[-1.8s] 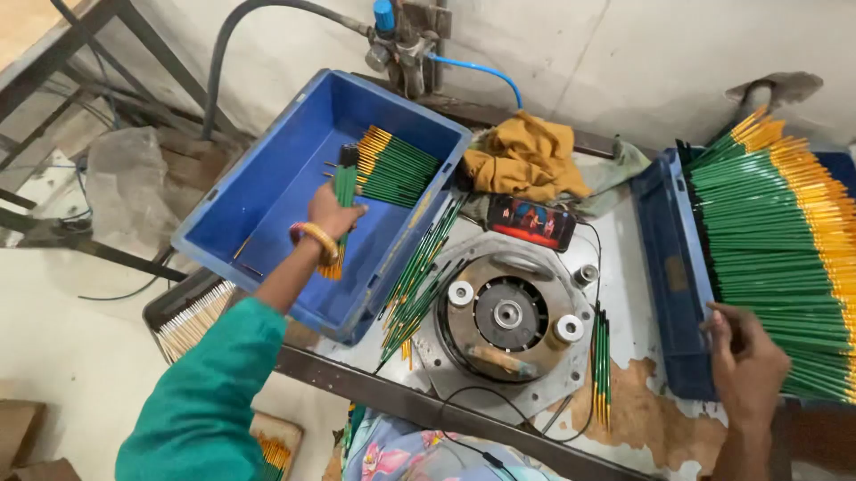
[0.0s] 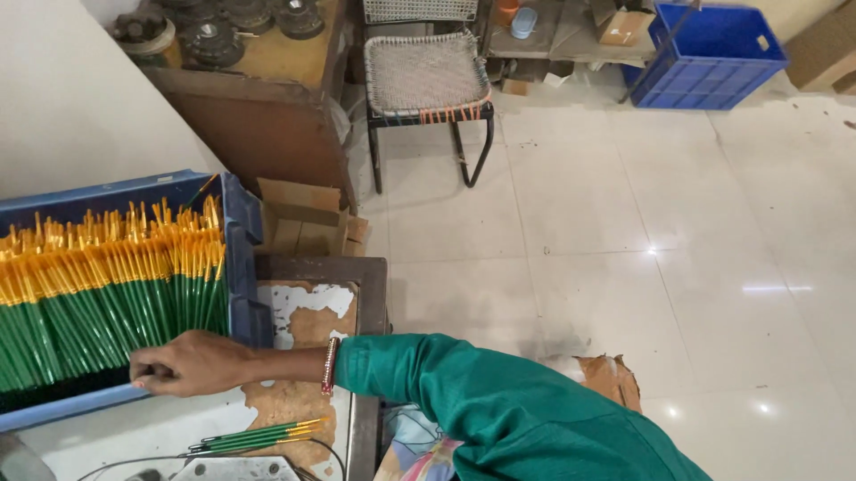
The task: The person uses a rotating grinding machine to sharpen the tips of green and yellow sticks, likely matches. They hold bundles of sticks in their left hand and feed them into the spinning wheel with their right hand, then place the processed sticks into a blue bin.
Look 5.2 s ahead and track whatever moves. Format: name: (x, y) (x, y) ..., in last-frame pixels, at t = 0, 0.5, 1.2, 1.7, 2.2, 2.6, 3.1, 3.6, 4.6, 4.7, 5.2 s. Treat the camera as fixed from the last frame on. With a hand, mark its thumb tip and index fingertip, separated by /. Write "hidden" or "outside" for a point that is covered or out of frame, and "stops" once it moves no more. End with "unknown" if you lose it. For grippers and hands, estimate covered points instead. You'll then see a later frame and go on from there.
right hand: (141, 394)/(136, 382) outside outside outside outside outside outside outside outside outside outside

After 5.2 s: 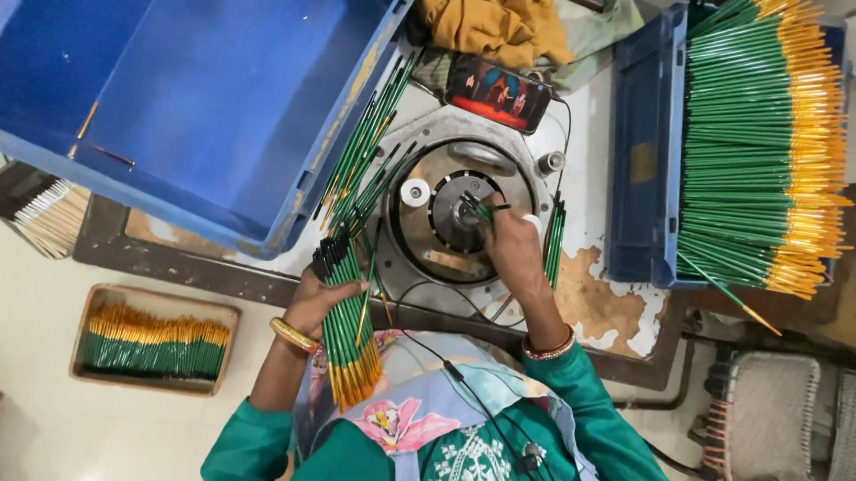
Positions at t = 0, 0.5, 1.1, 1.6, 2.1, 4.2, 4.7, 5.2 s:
large bundle of green and yellow brushes: (348, 323) (367, 343) (360, 330) (377, 315) (391, 323) (382, 254) (387, 246) (419, 278)
small bunch of green and yellow brushes: (481, 211) (514, 235) (498, 220) (501, 242) (447, 278) hidden hidden hidden
left hand: (361, 292)/(354, 265) (394, 302)/(384, 269) (377, 292)/(376, 275) (402, 280)/(387, 247) (418, 310)/(417, 264) (390, 231)/(395, 228) (392, 221)/(395, 222) (418, 252)/(434, 247)
right hand: (485, 226)/(487, 207) (497, 217)/(492, 219) (510, 223)/(517, 215) (500, 232)/(506, 217) (436, 287)/(444, 264) unknown

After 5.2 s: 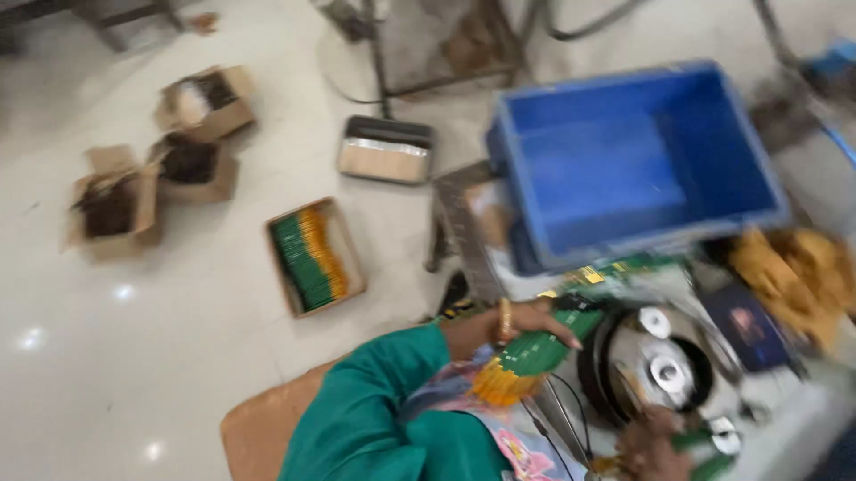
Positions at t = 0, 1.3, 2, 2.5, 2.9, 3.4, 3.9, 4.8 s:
large bundle of green and yellow brushes: (538, 350) (530, 386) (572, 406) (546, 376) (556, 393) (548, 378) (547, 384) (544, 389)
small bunch of green and yellow brushes: hidden (699, 413) (683, 449) (701, 400) (715, 437) outside (712, 434) (693, 412)
left hand: (559, 334)/(569, 342) (570, 381)/(572, 359) (599, 419)/(620, 388) (573, 370)/(579, 336) (591, 400)/(602, 358) (591, 380)/(591, 350) (580, 386)/(589, 350) (575, 389)/(583, 352)

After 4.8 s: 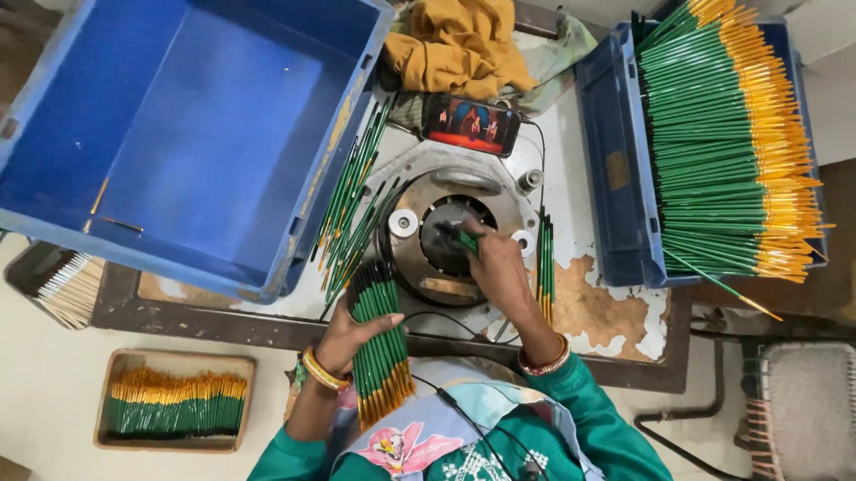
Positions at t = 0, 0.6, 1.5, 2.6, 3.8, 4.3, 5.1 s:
large bundle of green and yellow brushes: (379, 342) (381, 339) (370, 334) (378, 336) (360, 346) (356, 320) (357, 335)
small bunch of green and yellow brushes: (467, 240) (472, 234) (531, 249) (450, 294) (468, 229) (478, 245) (523, 249)
left hand: (393, 318)/(378, 280) (398, 317)/(381, 275) (390, 303)/(377, 277) (395, 310)/(389, 292) (371, 318)/(362, 293) (364, 318)/(360, 303) (367, 318)/(357, 301)
right hand: (468, 252)/(464, 224) (479, 249)/(484, 221) (494, 252)/(493, 236) (434, 309)/(433, 283) (473, 246)/(475, 219) (484, 251)/(480, 227) (514, 254)/(524, 233)

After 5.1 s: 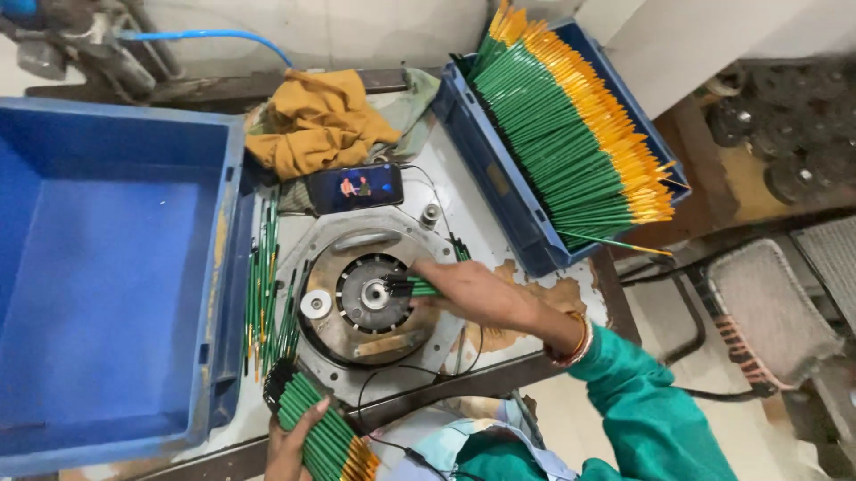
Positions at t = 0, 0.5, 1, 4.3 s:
large bundle of green and yellow brushes: (318, 428) (303, 407) (306, 410) (316, 423)
left hand: (322, 406)/(309, 393) (311, 400)/(306, 392) (311, 404)/(311, 397) (323, 391)/(305, 369)
right hand: (420, 294)/(421, 272) (537, 165)/(531, 124) (523, 181)/(509, 154) unknown

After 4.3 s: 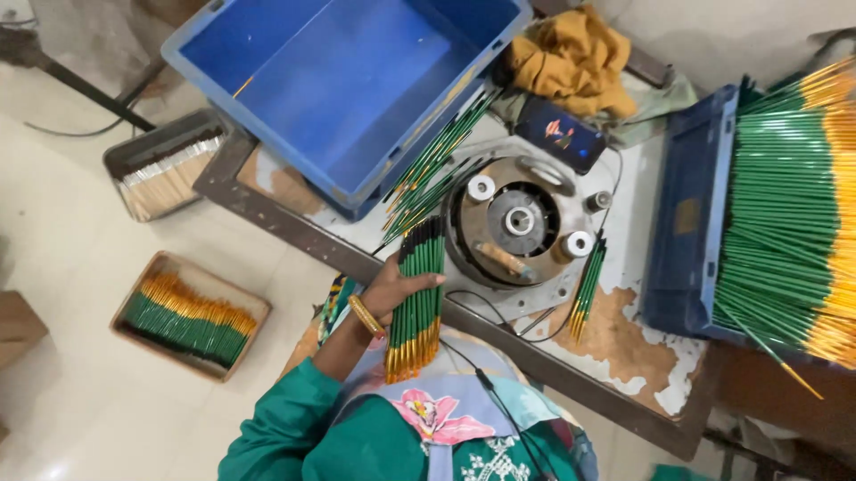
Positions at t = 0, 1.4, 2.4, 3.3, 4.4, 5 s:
large bundle of green and yellow brushes: (416, 299) (422, 310) (423, 293) (436, 322) (449, 306) (430, 309)
few green and yellow brushes: hidden (561, 229) (663, 248) (488, 292) (490, 299) (548, 236)
left hand: (440, 281)/(434, 252) (438, 294)/(438, 272) (445, 271)/(439, 259) (454, 313)/(460, 272) (472, 317)/(478, 278) (450, 296)/(447, 273)

